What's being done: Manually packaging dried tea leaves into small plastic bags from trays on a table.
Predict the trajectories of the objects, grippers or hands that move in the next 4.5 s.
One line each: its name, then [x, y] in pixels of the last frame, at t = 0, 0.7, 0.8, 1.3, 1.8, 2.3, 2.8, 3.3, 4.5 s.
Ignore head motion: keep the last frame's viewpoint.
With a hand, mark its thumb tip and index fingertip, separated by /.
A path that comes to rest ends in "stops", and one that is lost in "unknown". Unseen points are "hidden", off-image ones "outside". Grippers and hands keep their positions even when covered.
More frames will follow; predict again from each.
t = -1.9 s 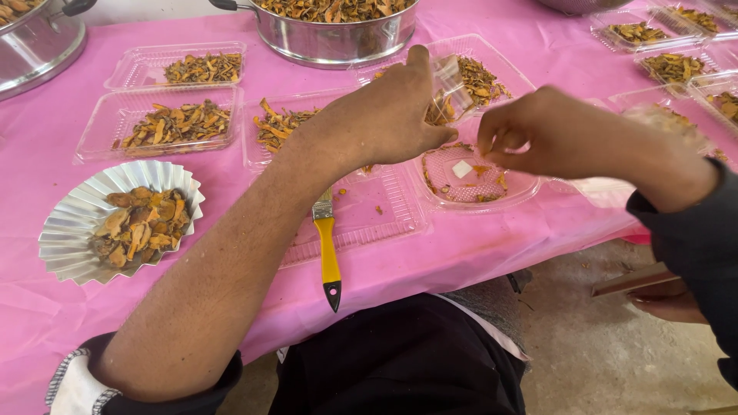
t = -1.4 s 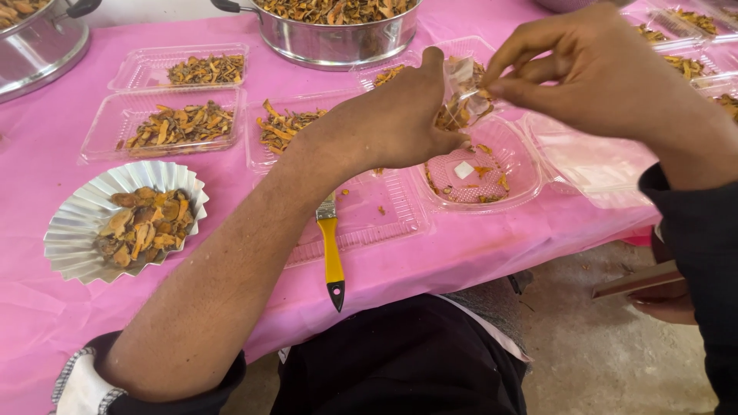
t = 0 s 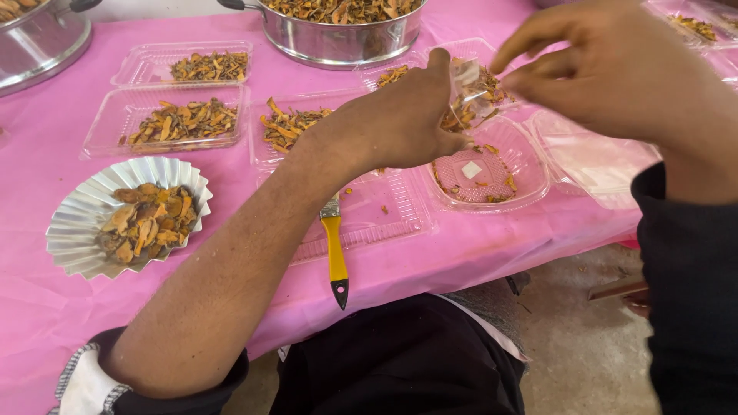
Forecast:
small clear zip bag of dried tea leaves: [467, 100] [468, 110] [474, 112] [511, 114] [511, 104] [520, 123] [533, 119] [535, 115] [542, 122]
left hand: [470, 149]/[444, 93] [471, 153]/[453, 98] [479, 150]/[462, 89] [528, 145]/[506, 104] [466, 170]/[456, 82] [486, 188]/[467, 106] [455, 84]/[434, 90] [525, 227]/[531, 84] [548, 214]/[535, 75]
right hand: [502, 82]/[494, 81] [484, 158]/[458, 117] [481, 152]/[473, 94] [504, 167]/[492, 130] [570, 126]/[545, 120] [546, 137]/[550, 125] [591, 126]/[580, 119] [552, 136]/[544, 112] [563, 145]/[544, 141]

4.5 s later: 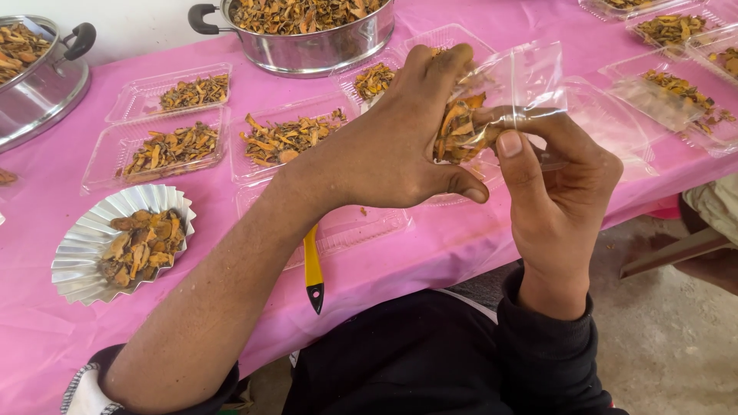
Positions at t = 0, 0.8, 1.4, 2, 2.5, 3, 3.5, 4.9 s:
small clear zip bag of dried tea leaves: [484, 110] [452, 111] [447, 125] [436, 159] [435, 155] [432, 160] [433, 162] [417, 163]
left hand: [496, 204]/[478, 62] [477, 199]/[461, 57] [467, 163]/[458, 100] [417, 196]/[414, 148] [422, 199]/[414, 132] [420, 194]/[411, 131] [420, 190]/[411, 127] [414, 188]/[396, 110]
right hand: [508, 131]/[493, 128] [473, 134]/[457, 126] [463, 140]/[437, 137] [523, 160]/[495, 156] [494, 164]/[494, 166] [478, 170]/[449, 191] [471, 177]/[432, 190] [426, 201]/[468, 178]

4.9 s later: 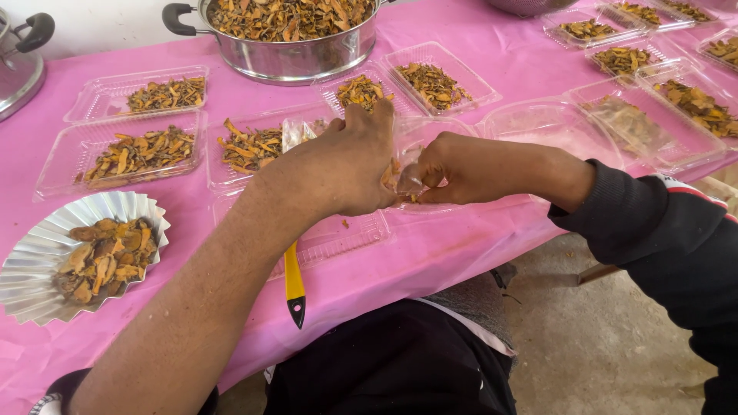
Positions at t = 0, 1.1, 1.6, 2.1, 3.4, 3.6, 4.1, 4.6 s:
small clear zip bag of dried tea leaves: [401, 173] [402, 174] [401, 170] [400, 152] [415, 132] [415, 136] [411, 141] [407, 143]
left hand: [398, 197]/[381, 121] [394, 198]/[382, 118] [397, 199]/[378, 127] [390, 169]/[374, 111] [432, 179]/[410, 106] [434, 185]/[397, 119] [424, 184]/[391, 113] [413, 181]/[389, 118]
right hand: [410, 211]/[451, 189] [423, 196]/[410, 200] [411, 199]/[435, 192] [408, 192]/[439, 176] [467, 98]/[460, 106] [468, 147]/[439, 135] [474, 154]/[452, 165] [462, 156]/[421, 172]

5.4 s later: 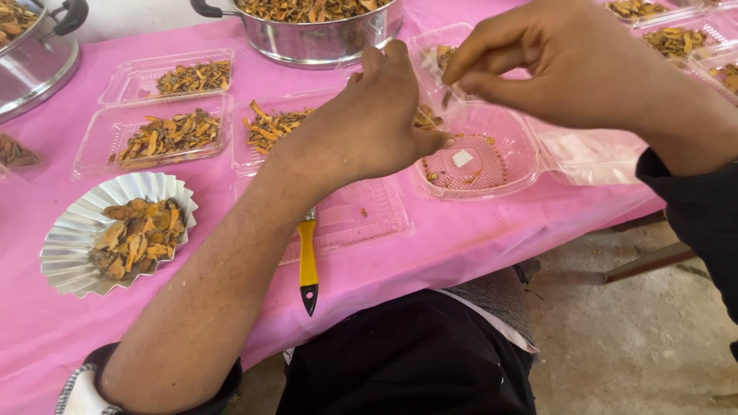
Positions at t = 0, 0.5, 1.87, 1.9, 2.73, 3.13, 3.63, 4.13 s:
small clear zip bag of dried tea leaves: [429, 104] [427, 103] [426, 103] [425, 103] [416, 72] [513, 127] [499, 298] [463, 330]
left hand: [451, 140]/[404, 80] [445, 144]/[399, 77] [435, 140]/[396, 76] [434, 141]/[395, 76] [480, 41]/outside [535, 73]/[466, 62] [493, 260]/[464, 272] [485, 313]/[488, 304]
right hand: [460, 83]/[444, 81] [475, 159]/[450, 147] [432, 175]/[424, 178] [434, 172]/[423, 171] unknown

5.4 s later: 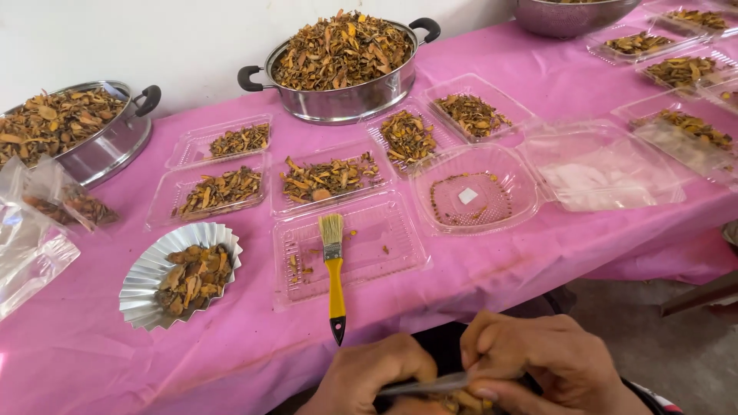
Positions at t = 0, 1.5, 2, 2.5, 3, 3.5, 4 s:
small clear zip bag of dried tea leaves: [452, 395] [502, 391] [564, 378] [602, 370] [479, 337] [507, 317] [526, 405]
left hand: [442, 399]/[429, 395] [466, 411]/[461, 402] unknown
right hand: [480, 384]/[485, 388] [559, 364]/[503, 339] [586, 292]/[569, 286] [633, 353]/[621, 361] [502, 389]/[479, 285] [490, 355]/[465, 283] [591, 381]/[622, 391]

